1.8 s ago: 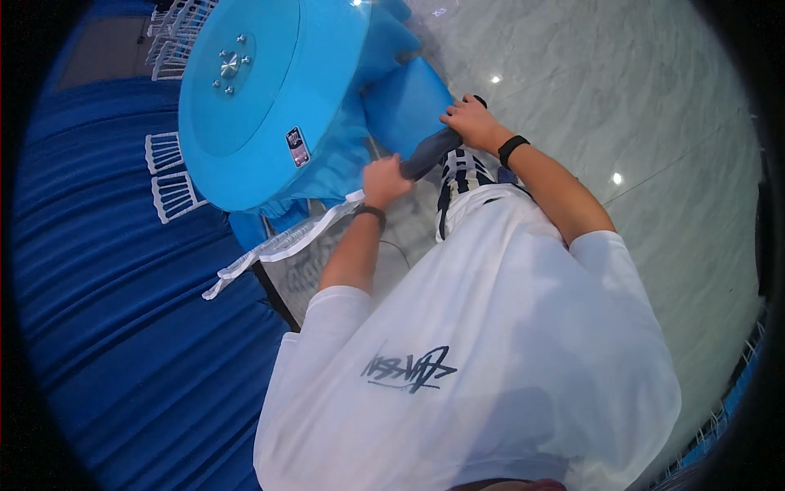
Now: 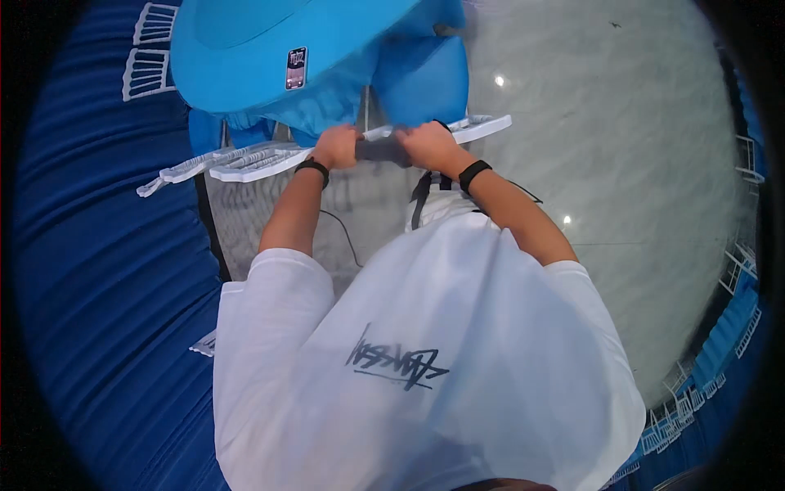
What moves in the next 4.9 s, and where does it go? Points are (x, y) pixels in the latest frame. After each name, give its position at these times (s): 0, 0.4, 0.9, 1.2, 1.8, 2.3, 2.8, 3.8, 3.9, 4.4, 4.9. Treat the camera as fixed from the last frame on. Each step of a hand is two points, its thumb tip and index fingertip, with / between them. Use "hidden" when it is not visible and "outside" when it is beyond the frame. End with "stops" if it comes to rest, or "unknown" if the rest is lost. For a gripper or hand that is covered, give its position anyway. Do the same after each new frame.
blue and gray cleaning cloth: (383, 149) (396, 140) (435, 134) (441, 136) (448, 138) (451, 141) (450, 137) (491, 111) (492, 106) (403, 103) (337, 252)
left hand: (355, 153)/(362, 141) (378, 161)/(363, 127) (417, 145)/(411, 130) (428, 150)/(427, 137) (435, 156)/(433, 142) (433, 164)/(434, 148) (431, 158)/(432, 142) (488, 114)/(490, 96) (490, 115)/(487, 101) (392, 132)/(396, 114) (338, 282)/(332, 286)
right hand: (408, 149)/(405, 139) (432, 144)/(426, 125) (473, 132)/(476, 120) (483, 132)/(484, 125) (495, 137)/(489, 128) (499, 141)/(491, 131) (493, 136)/(484, 123) (504, 118)/(498, 88) (511, 117)/(499, 90) (419, 110)/(400, 105) (326, 221)/(316, 216)

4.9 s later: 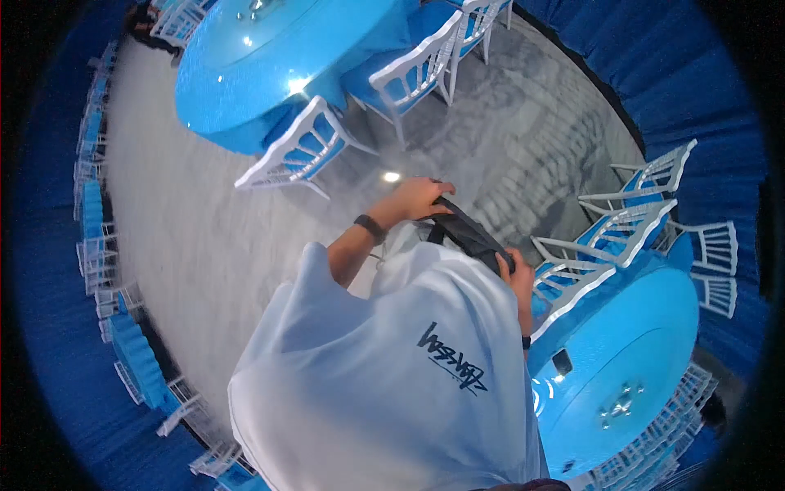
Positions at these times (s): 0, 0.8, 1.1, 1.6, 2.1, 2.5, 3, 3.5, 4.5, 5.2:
blue and gray cleaning cloth: (470, 236) (470, 175) (453, 115) (411, 72) (408, 75) (399, 67) (413, 78) (430, 55) (419, 70) (425, 69)
left hand: (450, 211)/(453, 193) (426, 177)/(427, 157) (404, 117)/(405, 107) (401, 99)/(398, 83) (399, 108)/(394, 78) (399, 104)/(393, 81) (413, 104)/(395, 85) (436, 88)/(418, 60) (419, 99)/(413, 75) (413, 92)/(408, 81)
right hand: (495, 256)/(506, 250) (506, 168)/(507, 167) (487, 97)/(491, 99) (419, 89)/(401, 71) (434, 63)/(417, 63) (407, 45)/(385, 39) (436, 74)/(419, 64) (475, 41)/(450, 25) (477, 61)/(454, 37) (453, 63)/(431, 51)

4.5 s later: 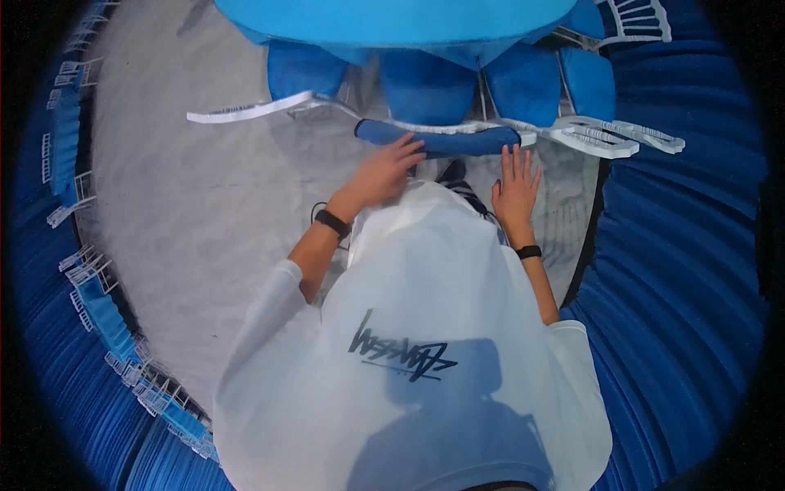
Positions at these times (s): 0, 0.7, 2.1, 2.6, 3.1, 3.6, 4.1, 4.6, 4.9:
blue and gray cleaning cloth: (438, 142) (446, 142) (486, 152) (486, 148) (489, 147) (490, 144) stops
left hand: (404, 176)/(423, 151) (413, 153)/(419, 138) (478, 166)/(474, 158) (480, 170)/(475, 147) (488, 161)/(479, 145) (485, 160)/(474, 152) (485, 158)/(476, 150) (488, 159)/(479, 150) (490, 161)/(482, 151)
right hand: (498, 181)/(507, 145) (477, 161)/(473, 133) (499, 157)/(496, 144) (505, 152)/(500, 140) (504, 146)/(501, 136) (504, 144)/(504, 132) (501, 142)/(507, 129) stops

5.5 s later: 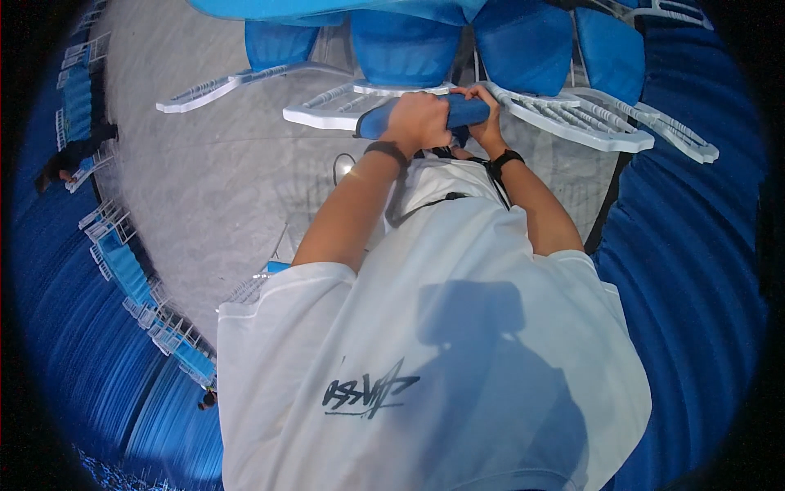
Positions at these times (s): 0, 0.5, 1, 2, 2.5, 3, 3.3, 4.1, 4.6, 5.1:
blue and gray cleaning cloth: (454, 110) (428, 114) (421, 114) (446, 121) (447, 115) (453, 102) (448, 120) (406, 99) (413, 101) (429, 101)
left hand: (440, 132)/(433, 118) (450, 132)/(458, 105) (459, 133)/(460, 112) (493, 124)/(487, 109) (493, 127)/(487, 116) (472, 136)/(477, 107) (438, 137)/(439, 113) (382, 127)/(386, 115) (364, 81)/(372, 63) (390, 93)/(408, 70)
right hand: (463, 105)/(469, 98) (453, 101)/(464, 97) (456, 98)/(457, 96) (475, 127)/(469, 120) (465, 103)/(461, 87) (462, 124)/(462, 107) (467, 158)/(472, 150) (402, 114)/(417, 112) (451, 131)/(455, 117) (474, 135)/(480, 101)

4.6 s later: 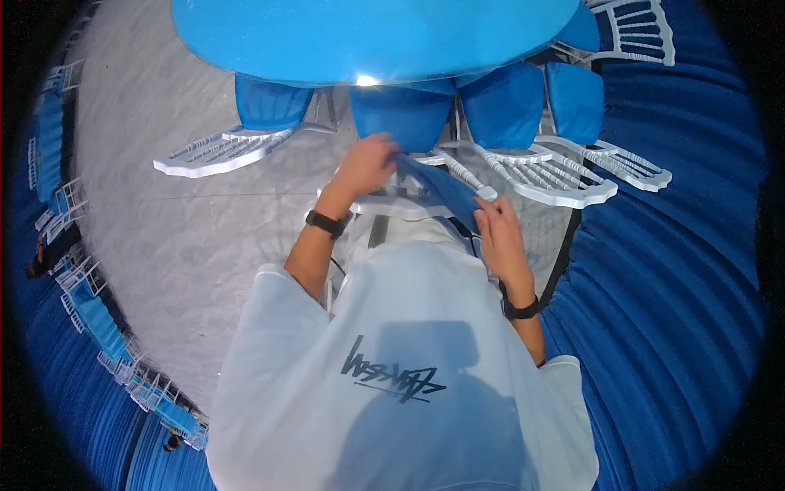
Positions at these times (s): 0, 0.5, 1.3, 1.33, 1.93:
blue and gray cleaning cloth: (442, 188) (458, 190) (438, 193) (440, 189) (446, 196)
left hand: (393, 164)/(399, 146) (420, 178)/(435, 157) (421, 199)/(418, 185) (420, 196)/(417, 183) (435, 211)/(456, 181)
right hand: (477, 216)/(477, 202) (496, 219)/(503, 194) (456, 208)/(458, 194) (459, 204)/(462, 191) (452, 214)/(451, 193)

